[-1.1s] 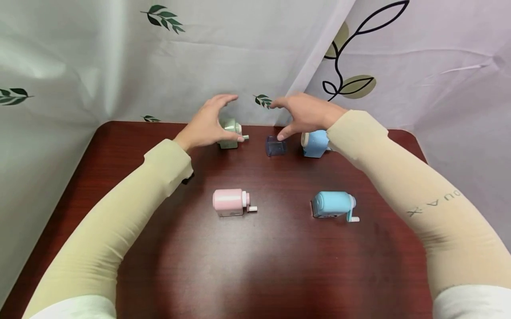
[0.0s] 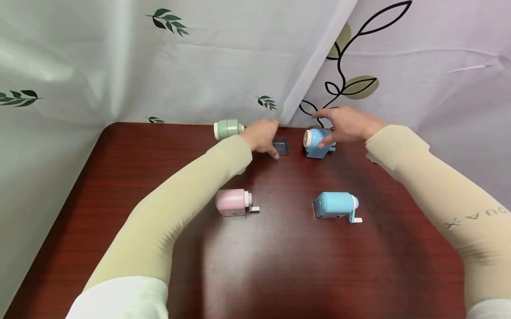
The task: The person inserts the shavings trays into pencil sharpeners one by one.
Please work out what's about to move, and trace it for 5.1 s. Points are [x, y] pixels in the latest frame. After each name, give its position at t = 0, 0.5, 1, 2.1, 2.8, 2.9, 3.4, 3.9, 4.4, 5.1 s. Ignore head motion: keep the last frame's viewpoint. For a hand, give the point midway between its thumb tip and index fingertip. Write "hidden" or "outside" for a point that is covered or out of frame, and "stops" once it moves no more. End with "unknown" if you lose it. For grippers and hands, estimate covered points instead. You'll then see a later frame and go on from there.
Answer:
dark translucent shavings tray: [279, 147] [279, 147] [282, 140] [294, 147] [300, 147] [301, 148] [303, 148] hidden hidden hidden
left hand: [276, 142] [271, 151] [274, 144] [286, 150] [293, 151] [294, 151] [298, 150] [302, 150] [304, 148] [305, 147]
right hand: [314, 130] [315, 135] [312, 135] [314, 139] stops

